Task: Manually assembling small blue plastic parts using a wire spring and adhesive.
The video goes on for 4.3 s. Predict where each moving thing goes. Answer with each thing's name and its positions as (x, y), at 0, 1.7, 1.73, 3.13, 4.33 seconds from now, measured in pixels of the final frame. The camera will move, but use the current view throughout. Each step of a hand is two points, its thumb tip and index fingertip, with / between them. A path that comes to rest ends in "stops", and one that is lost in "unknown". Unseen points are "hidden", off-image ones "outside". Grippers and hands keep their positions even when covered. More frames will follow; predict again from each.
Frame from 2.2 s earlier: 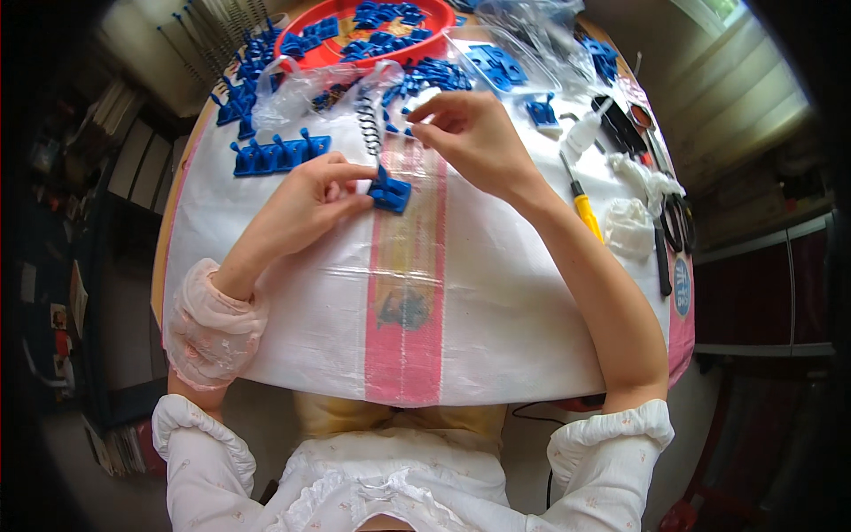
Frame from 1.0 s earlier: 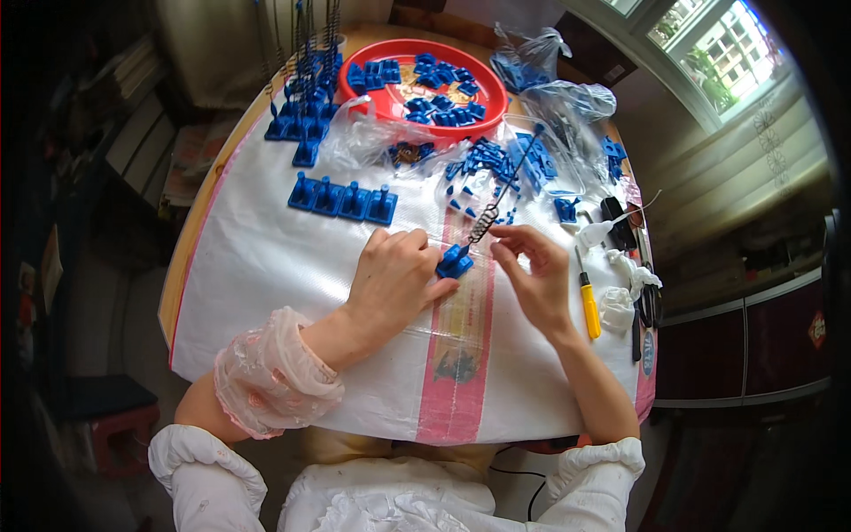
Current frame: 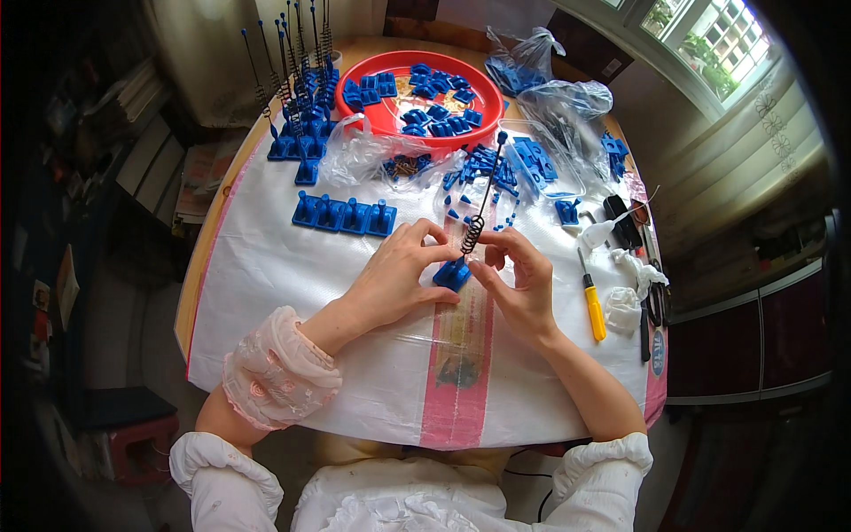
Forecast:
blue plastic base with black spring antenna: (453, 273) (441, 261) (440, 260) (449, 272) (448, 268)
left hand: (454, 303)/(459, 260) (451, 283)/(444, 245) (450, 282)/(443, 245) (461, 301)/(454, 258) (454, 297)/(450, 254)
right hand: (470, 266)/(473, 238) (579, 230)/(565, 209) (579, 229)/(565, 208) (505, 259)/(511, 218) (480, 271)/(477, 250)

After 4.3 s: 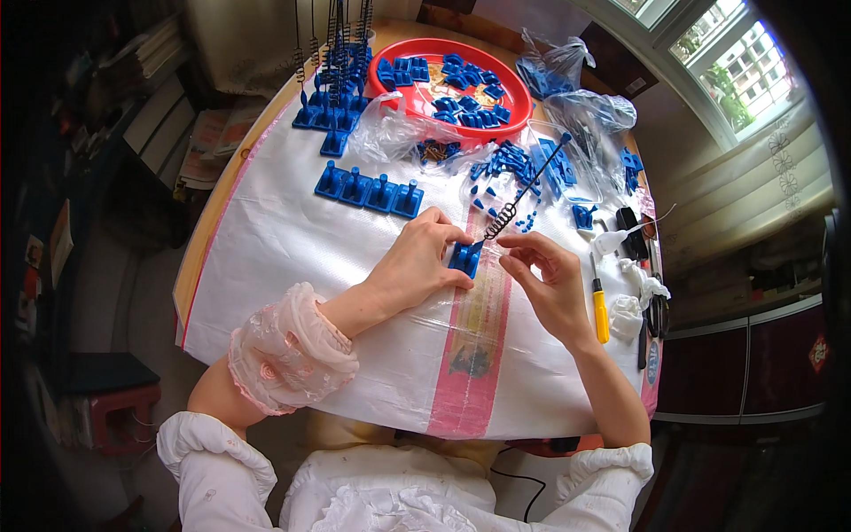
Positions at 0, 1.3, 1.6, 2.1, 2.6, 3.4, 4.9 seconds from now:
right hand: (500, 262)/(499, 242) (481, 252)/(483, 242) (481, 250)/(484, 242) (481, 246)/(483, 239) (485, 245)/(488, 238) (485, 240)/(490, 234) (480, 246)/(481, 237)

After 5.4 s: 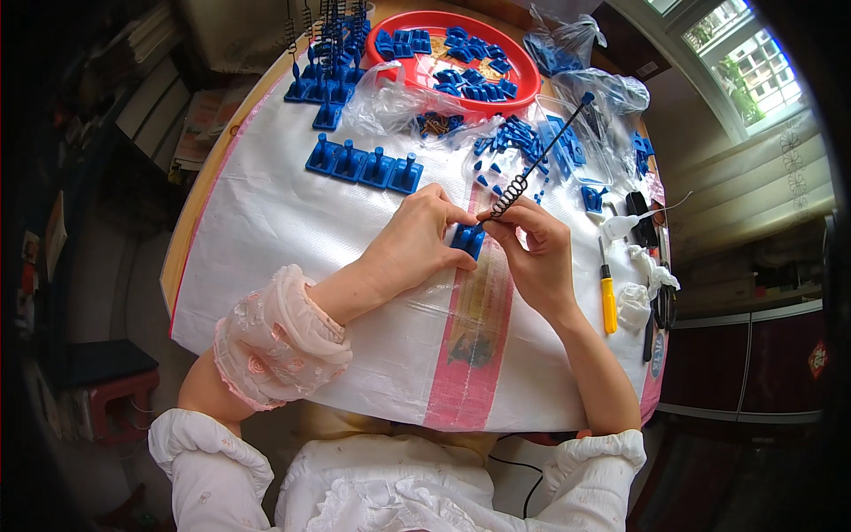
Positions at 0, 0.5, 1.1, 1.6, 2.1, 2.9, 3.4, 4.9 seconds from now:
left hand: (471, 265)/(470, 226) (469, 265)/(469, 227) (471, 245)/(473, 226) (471, 245)/(473, 226) (472, 244)/(470, 226) (472, 244)/(471, 225) (471, 244)/(468, 226) (440, 228)/(455, 223)

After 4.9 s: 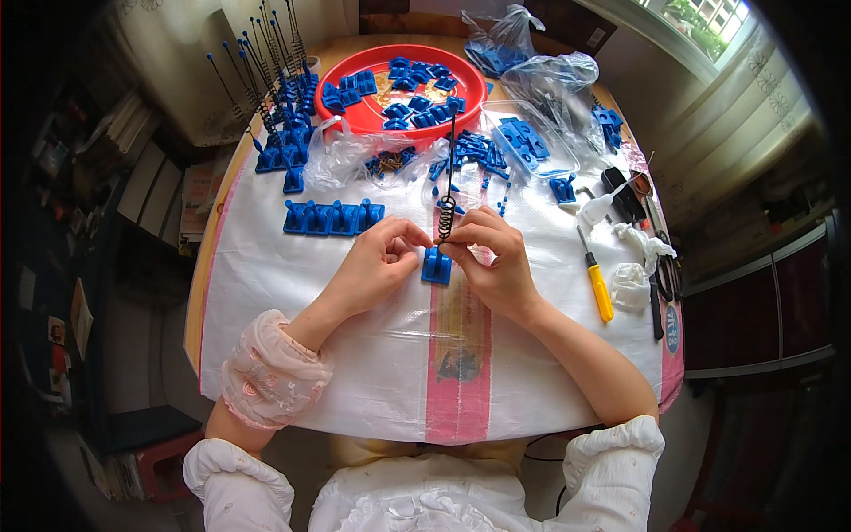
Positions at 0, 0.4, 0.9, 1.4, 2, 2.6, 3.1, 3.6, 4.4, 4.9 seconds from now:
blue plastic base with black spring antenna: (437, 265) (437, 264) (437, 262) (448, 238) (438, 224) (434, 227) (434, 222) (426, 223) stops
left hand: (414, 258)/(427, 250) (413, 258)/(426, 246) (415, 256)/(428, 247) (424, 222)/(451, 232) (438, 248)/(435, 205) (424, 241)/(430, 206) (440, 249)/(424, 194) (430, 245)/(422, 200) (424, 245)/(419, 212) (427, 245)/(420, 208)
right hand: (444, 249)/(450, 244) (444, 249)/(447, 242) (445, 248)/(448, 241) (486, 215)/(481, 206) (480, 218)/(473, 205) (479, 224)/(471, 211) (479, 224)/(474, 210) (472, 231)/(468, 214) (465, 239)/(461, 220) (463, 243)/(461, 224)

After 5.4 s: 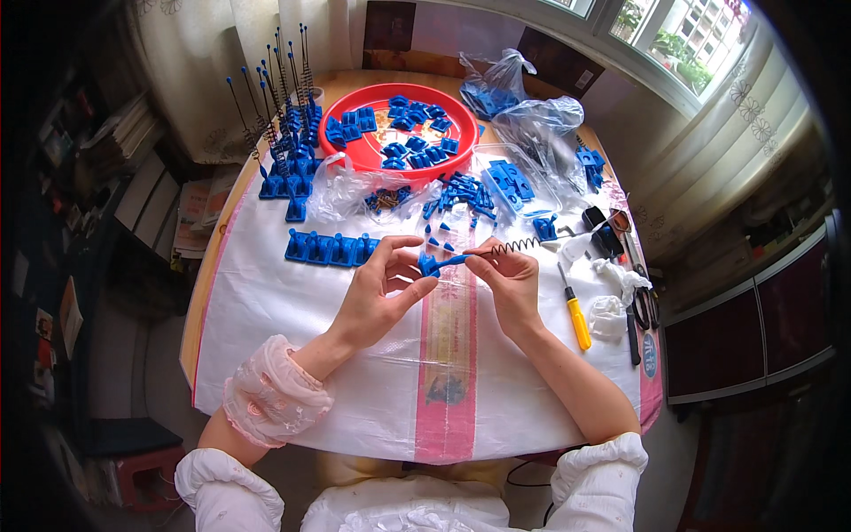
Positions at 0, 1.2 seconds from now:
left hand: (434, 283)/(423, 244) (440, 286)/(428, 261)

